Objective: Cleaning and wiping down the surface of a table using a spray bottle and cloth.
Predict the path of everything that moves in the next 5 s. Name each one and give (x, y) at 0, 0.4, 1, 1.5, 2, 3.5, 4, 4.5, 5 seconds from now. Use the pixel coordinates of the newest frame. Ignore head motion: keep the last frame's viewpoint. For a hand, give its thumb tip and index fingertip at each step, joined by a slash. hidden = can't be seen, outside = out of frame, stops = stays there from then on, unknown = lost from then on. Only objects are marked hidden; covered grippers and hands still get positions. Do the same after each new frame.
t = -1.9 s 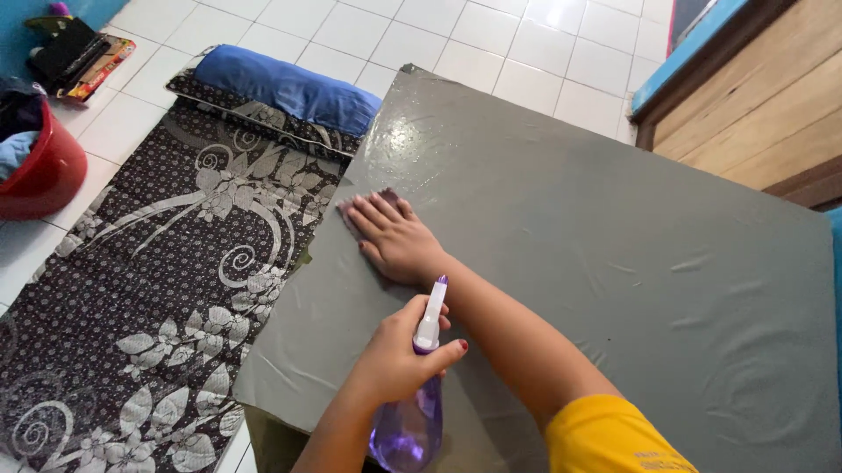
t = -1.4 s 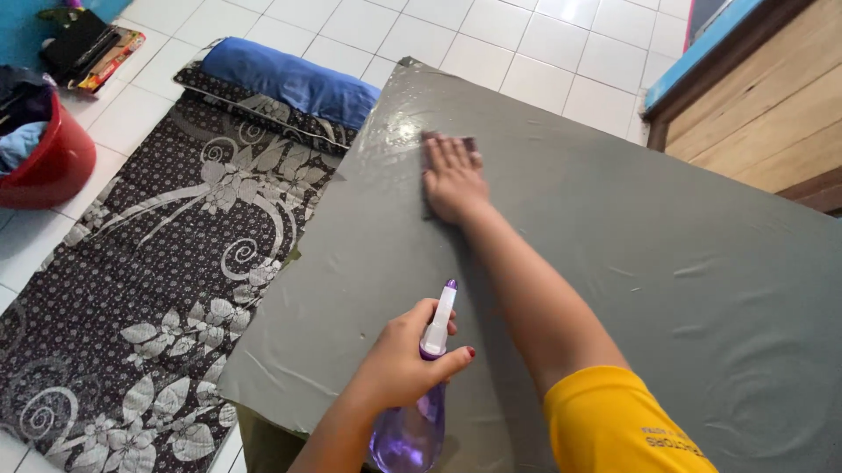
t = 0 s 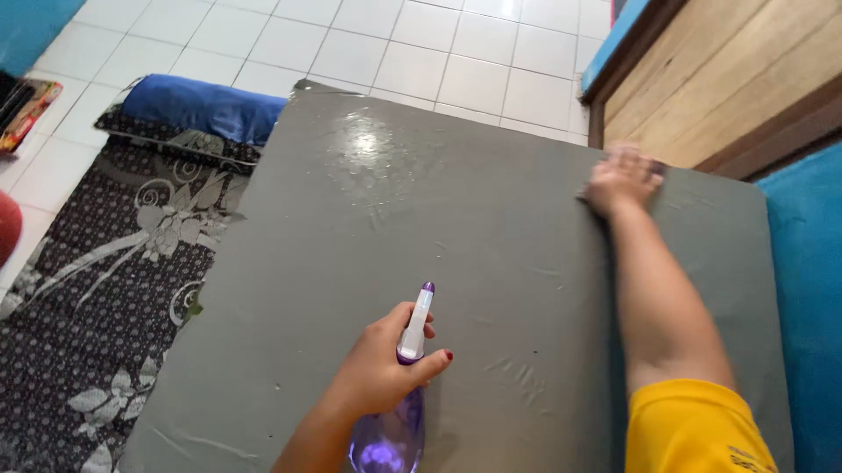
purple spray bottle: (400, 392) (370, 404) (344, 417) (363, 423) (397, 446) outside outside outside outside
small pink and green cloth: (624, 179) (464, 158) (330, 190) (426, 198) (599, 217) (401, 252) (317, 309) (517, 321) (721, 409)
left hand: (446, 354)/(431, 325) (412, 371)/(397, 338) (382, 387)/(363, 350) (406, 393)/(386, 355) (448, 415)/(427, 372) (374, 447)/(358, 400) (368, 465)/(354, 412) outside/(415, 439) outside/(432, 463)
right hand: (602, 163)/(622, 142) (440, 158)/(458, 126) (311, 199)/(309, 163) (405, 209)/(405, 172) (574, 216)/(593, 186) (366, 259)/(391, 221) (312, 345)/(290, 309) (495, 329)/(508, 287) (690, 388)/(729, 367)

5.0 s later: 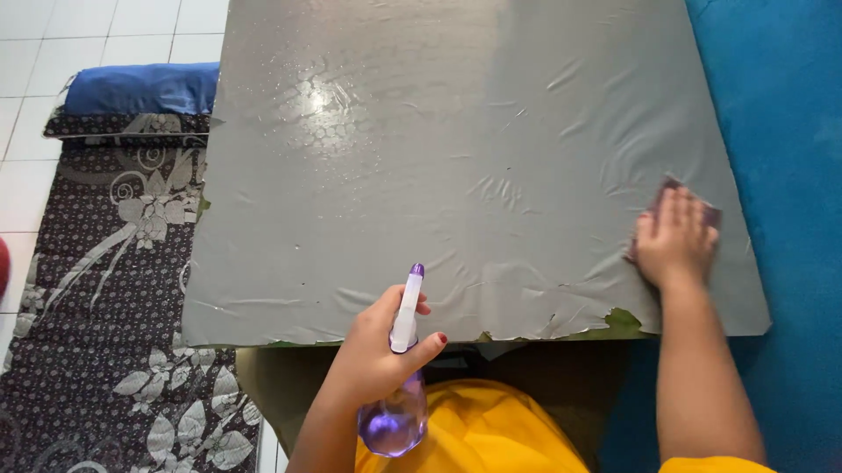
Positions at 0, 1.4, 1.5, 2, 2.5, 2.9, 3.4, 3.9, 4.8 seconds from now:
purple spray bottle: (397, 376) (339, 394) (346, 394) (466, 385) (590, 344) (558, 355) (427, 389) (330, 411) (321, 394)
small pink and green cloth: (675, 223) (283, 258) (299, 252) (528, 211) (694, 246) (721, 247) (575, 227) (379, 249) (318, 239)
left hand: (441, 339)/(423, 303) (378, 358)/(366, 317) (383, 359)/(369, 317) (519, 365)/(501, 316) (660, 338)/(639, 279) (619, 340)/(595, 301) (465, 354)/(450, 315) (351, 365)/(333, 337) (335, 348)/(309, 325)
right hand: (645, 214)/(675, 188) (277, 306)/(256, 261) (288, 298)/(273, 250) (500, 231)/(511, 185) (653, 248)/(683, 211) (679, 243)/(715, 212) (543, 241)/(556, 198) (365, 285)/(360, 236) (305, 271)/(292, 225)

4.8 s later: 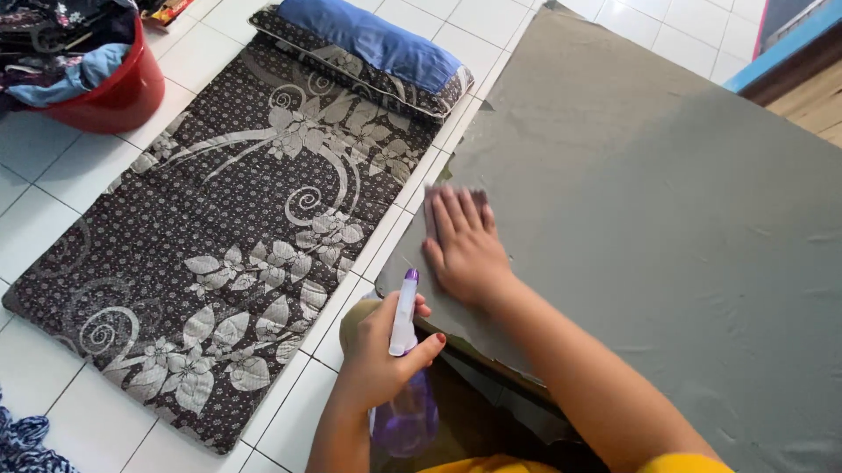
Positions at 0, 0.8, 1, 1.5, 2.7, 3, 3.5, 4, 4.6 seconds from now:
purple spray bottle: (404, 376) (417, 366) (417, 365) (418, 367) (466, 308) (486, 268) (499, 259) stops
small pink and green cloth: (457, 223) (504, 169) (513, 146) (501, 167) (588, 306) (629, 329) (628, 347) (629, 338) (640, 340)
left hand: (440, 340)/(422, 303) (459, 336)/(439, 303) (459, 334)/(440, 299) (459, 336)/(441, 299) (510, 286)/(493, 240) (528, 255)/(511, 207) (535, 279)/(477, 186) (575, 382)/(582, 363) (579, 382)/(588, 370)
right hand: (428, 246)/(438, 197) (475, 177)/(492, 139) (483, 146)/(502, 111) (471, 177)/(483, 137) (552, 316)/(575, 274) (585, 327)/(624, 295) (617, 368)/(671, 341) (575, 373)/(584, 367) (593, 383)/(596, 375)

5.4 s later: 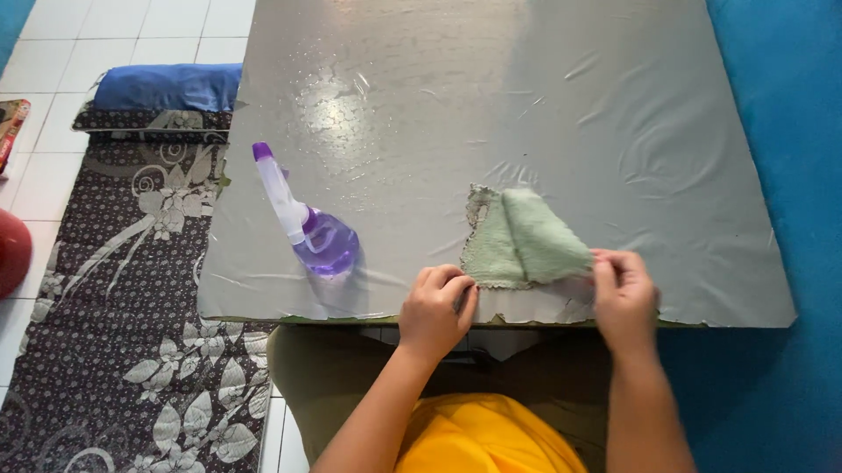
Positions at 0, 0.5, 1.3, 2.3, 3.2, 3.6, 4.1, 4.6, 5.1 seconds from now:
small pink and green cloth: (518, 240) (529, 246) (516, 270) (475, 200) (444, 141) (452, 168) (470, 237) (485, 252) (496, 167)
left hand: (474, 289)/(470, 284) (474, 289)/(473, 286) (439, 330)/(444, 324) (476, 213)/(460, 173) (442, 141)/(431, 113) (450, 171)/(439, 139) (468, 247)/(457, 210) (484, 270)/(475, 226) (495, 170)/(485, 136)
right hand: (602, 259)/(595, 259) (598, 295)/(602, 282) (567, 322)/(567, 321) (481, 204)/(485, 169) (445, 138)/(446, 110) (455, 167)/(457, 136) (475, 244)/(478, 207) (489, 260)/(488, 223) (498, 165)/(501, 133)

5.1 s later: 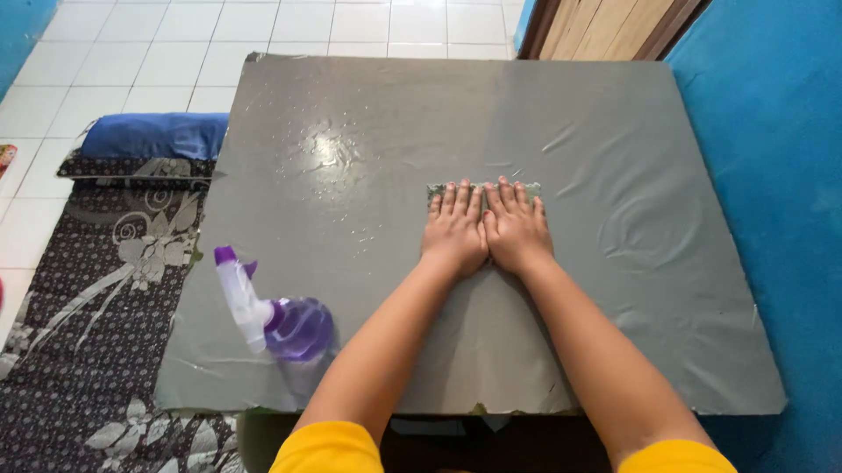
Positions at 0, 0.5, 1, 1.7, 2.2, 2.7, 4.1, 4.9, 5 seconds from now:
small pink and green cloth: (484, 215) (481, 194) (486, 243) (459, 322) (422, 237) (410, 209) (503, 304) (674, 311) (673, 303)
left hand: (483, 220)/(474, 185) (479, 195)/(470, 165) (484, 247)/(475, 212) (457, 338)/(447, 293) (424, 245)/(404, 214) (413, 209)/(390, 186) (504, 312)/(494, 270) (673, 323)/(676, 282) (675, 315)/(676, 274)
right hand: (486, 215)/(491, 183) (483, 191)/(487, 161) (488, 243)/(495, 209) (463, 329)/(466, 288) (426, 241)/(420, 208) (414, 208)/(407, 178) (508, 308)/(508, 268) (675, 316)/(689, 282) (676, 307)/(689, 273)

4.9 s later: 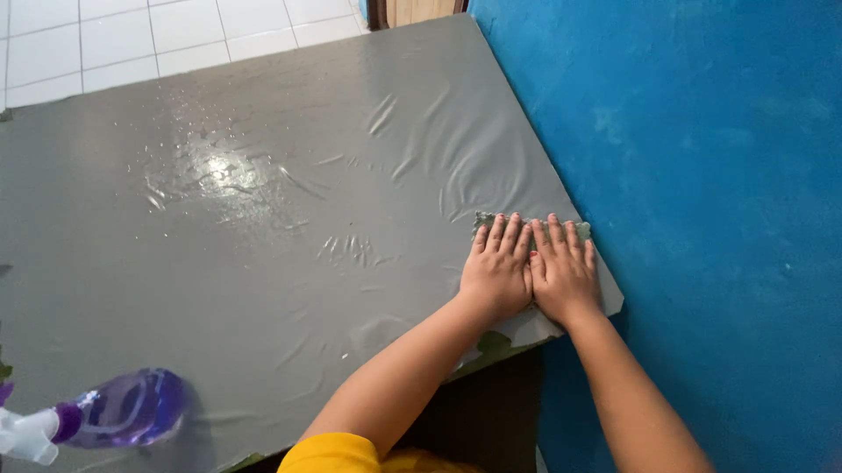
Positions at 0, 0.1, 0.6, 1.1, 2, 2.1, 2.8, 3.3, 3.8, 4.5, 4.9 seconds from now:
small pink and green cloth: (530, 251) (528, 244) (485, 184) (454, 193) (386, 339) (385, 335) (426, 307) (434, 306) (396, 255) (373, 338) (367, 285)
left hand: (530, 262)/(525, 224) (529, 254)/(524, 217) (485, 186)/(477, 156) (452, 194)/(442, 165) (384, 358)/(371, 314) (383, 357)/(370, 313) (427, 320)/(411, 277) (433, 324)/(421, 280) (395, 266)/(383, 229) (371, 361)/(360, 318) (369, 295)/(350, 255)
right hand: (533, 255)/(538, 221) (533, 246)/(537, 213) (487, 180)/(489, 150) (455, 190)/(456, 159) (391, 346)/(389, 300) (390, 345)/(387, 300) (432, 313)/(427, 271) (439, 312)/(434, 270) (399, 258)/(395, 219) (375, 350)/(374, 303) (370, 290)/(362, 250)

